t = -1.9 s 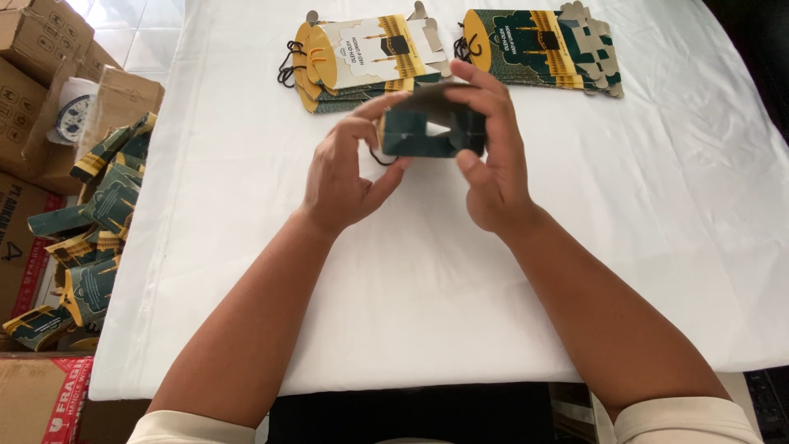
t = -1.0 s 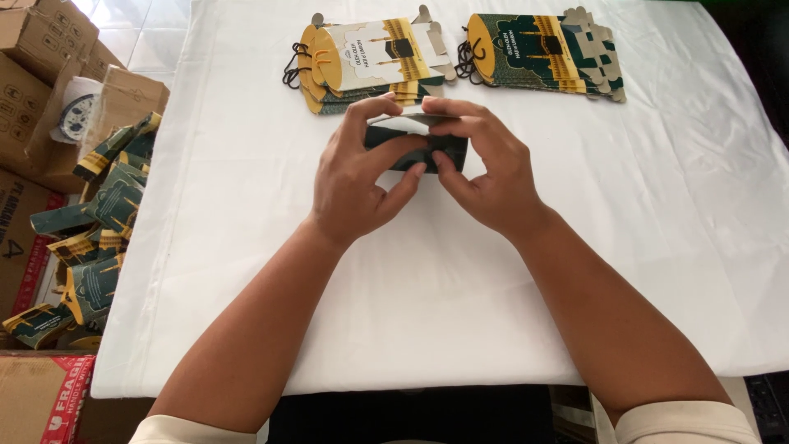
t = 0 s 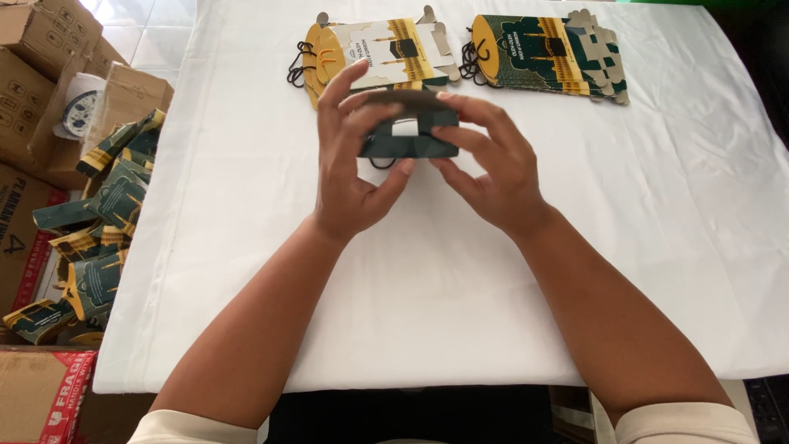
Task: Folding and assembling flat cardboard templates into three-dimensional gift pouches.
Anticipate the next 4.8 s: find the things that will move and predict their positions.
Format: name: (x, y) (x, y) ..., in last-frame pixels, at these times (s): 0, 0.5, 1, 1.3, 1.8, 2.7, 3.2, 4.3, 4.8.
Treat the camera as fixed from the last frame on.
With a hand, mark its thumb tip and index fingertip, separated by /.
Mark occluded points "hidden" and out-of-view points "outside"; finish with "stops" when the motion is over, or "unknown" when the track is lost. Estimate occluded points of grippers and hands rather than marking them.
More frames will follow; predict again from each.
green and gold cardboard gift pouch: (408, 127) (420, 117) (412, 117) (410, 126) (416, 127) (432, 140) (429, 141) (425, 128) (427, 151)
left hand: (409, 153)/(399, 109) (388, 140)/(370, 110) (377, 130)/(347, 89) (379, 128)/(372, 89) (436, 176)/(400, 110) (442, 199)/(416, 152) (439, 195)/(407, 151) (409, 163)/(346, 74) (418, 186)/(405, 128)
right hand: (431, 154)/(438, 129) (449, 137)/(464, 103) (432, 159)/(505, 68) (420, 181)/(441, 125) (446, 149)/(444, 138) (435, 153)/(446, 125) (439, 146)/(445, 121) (443, 154)/(461, 95) (443, 173)/(454, 115)

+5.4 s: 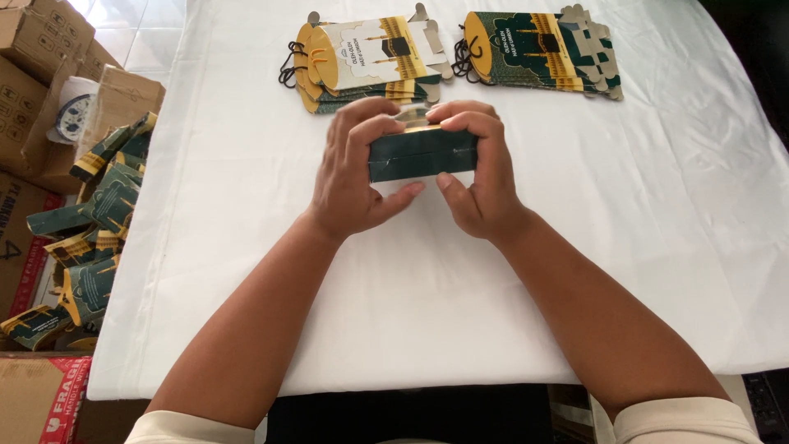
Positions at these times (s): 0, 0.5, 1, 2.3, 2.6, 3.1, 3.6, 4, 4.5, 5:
green and gold cardboard gift pouch: (422, 148) (416, 65) (420, 106) (405, 123) (414, 127) (422, 132) (413, 128) (412, 137) stops
left hand: (429, 185)/(399, 127) (388, 128)/(351, 97) (403, 146)/(353, 78) (415, 163)/(362, 95) (415, 167)/(374, 98) (436, 181)/(388, 102) (417, 159)/(394, 112) (391, 137)/(387, 112) (398, 140)/(382, 121) (394, 137)/(380, 119)
right hand: (440, 171)/(446, 133) (425, 139)/(425, 154) (450, 123)/(455, 86) (617, 112)/(600, 112) (627, 103)/(610, 99) (461, 145)/(465, 114) (440, 139)/(442, 90) (446, 136)/(437, 104) (442, 136)/(446, 105) (445, 137)/(475, 86)

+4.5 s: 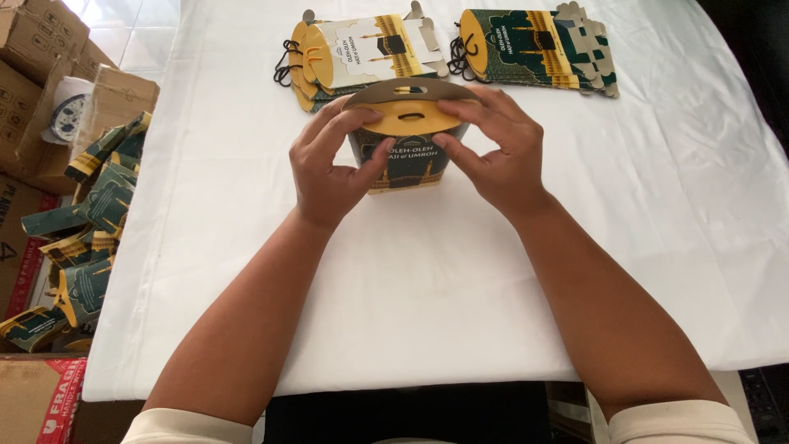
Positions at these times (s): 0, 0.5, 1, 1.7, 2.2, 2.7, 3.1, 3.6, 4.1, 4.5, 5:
green and gold cardboard gift pouch: (407, 136) (408, 135) (423, 120) (432, 134) (405, 111) (402, 118) (404, 130) (276, 65) outside hidden hidden
left hand: (393, 138)/(376, 118) (388, 134)/(374, 116) (414, 156)/(379, 103) (436, 188)/(414, 172) (362, 134)/(370, 119) (369, 137)/(384, 141) (344, 135)/(385, 130) (281, 81)/(245, 56) outside (110, 75)/(92, 112) (415, 168)/(409, 150)
right hand: (437, 133)/(440, 102) (439, 134)/(469, 83) (430, 138)/(447, 123) (461, 129)/(461, 103) (463, 135)/(442, 109) (426, 139)/(444, 135) (459, 120)/(454, 135) (482, 140)/(451, 94) (426, 150)/(402, 157) (421, 153)/(404, 162) (533, 83)/(536, 45)

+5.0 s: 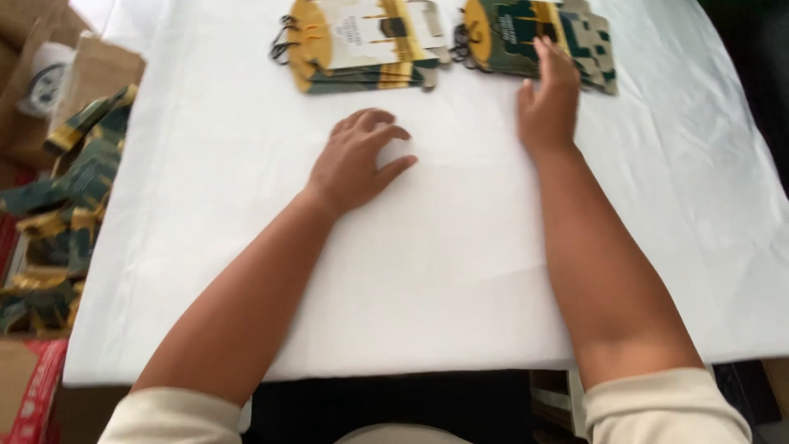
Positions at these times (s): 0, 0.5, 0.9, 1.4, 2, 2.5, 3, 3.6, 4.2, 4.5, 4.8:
green and gold cardboard gift pouch: (524, 33) (529, 35) (567, 10) (376, 83) (422, 107) (404, 105) (406, 122) (427, 110) (400, 129) stops
left hand: (413, 159)/(406, 140) (406, 160)/(404, 144) (379, 122)/(382, 95) (342, 88)/(339, 63) (373, 130)/(377, 122) (440, 167)/(386, 80) (401, 134)/(408, 85) (435, 176)/(429, 97) (360, 150)/(370, 128) (372, 150)/(382, 136) (352, 137)/(373, 124)
right hand: (533, 78)/(538, 39) (531, 74)/(530, 61) (569, 45)/(564, 27) (427, 114)/(426, 99) (420, 127)/(447, 90) (435, 136)/(454, 138) (407, 169)/(437, 151) (442, 120)/(459, 97) (432, 144)/(426, 125) (415, 150)/(411, 130) (441, 129)/(435, 119)

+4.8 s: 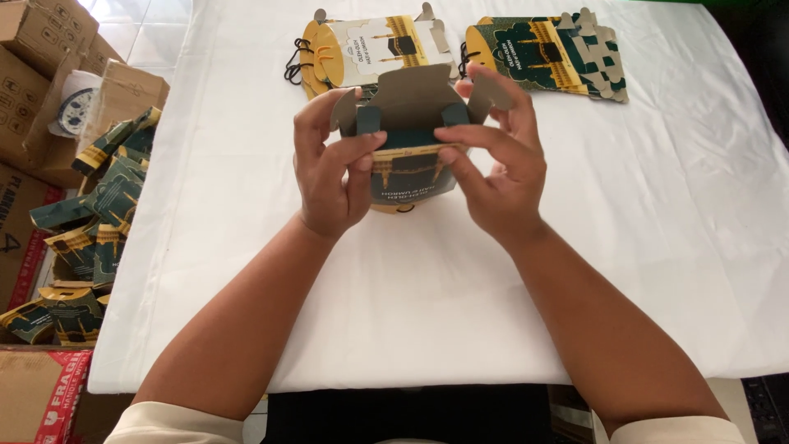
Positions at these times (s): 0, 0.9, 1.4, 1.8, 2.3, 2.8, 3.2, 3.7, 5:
green and gold cardboard gift pouch: (411, 142) (413, 124) (419, 126) (425, 129) (428, 128) (426, 127) (423, 126) (452, 112) (419, 125)
left hand: (360, 151)/(380, 138) (413, 182)/(418, 135) (406, 167)/(403, 128) (401, 185)/(408, 163) (409, 190)/(416, 172) (408, 188)/(414, 163) (361, 136)/(347, 81) (414, 166)/(420, 146) (428, 187)/(411, 168)
right hand: (447, 142)/(440, 133) (408, 198)/(443, 131) (438, 161)/(442, 137) (438, 171)/(440, 156) (435, 181)/(427, 171) (427, 181)/(447, 156) (462, 143)/(486, 115) (477, 125)/(476, 90) (432, 171)/(432, 160)

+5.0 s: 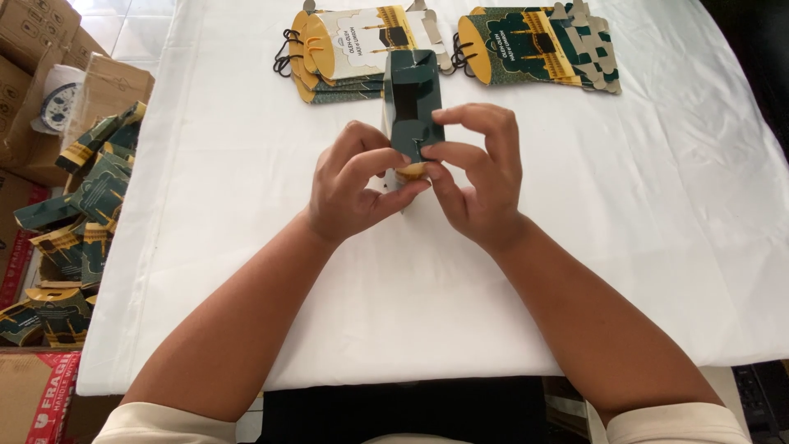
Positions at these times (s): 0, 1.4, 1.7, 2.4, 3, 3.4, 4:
green and gold cardboard gift pouch: (413, 117) (428, 122) (434, 130) (429, 139) (428, 138) (427, 139) (403, 138)
left hand: (422, 181)/(405, 161) (388, 145)/(381, 126) (399, 150)/(383, 151) (421, 175)/(383, 159) (418, 176)/(382, 157) (417, 175)/(380, 157) (407, 154)/(409, 122)
right hand: (427, 164)/(427, 153) (466, 114)/(462, 101) (420, 144)/(431, 131) (427, 144)/(433, 142) (428, 152)/(437, 154) (427, 150)/(430, 154) (430, 146)/(420, 127)

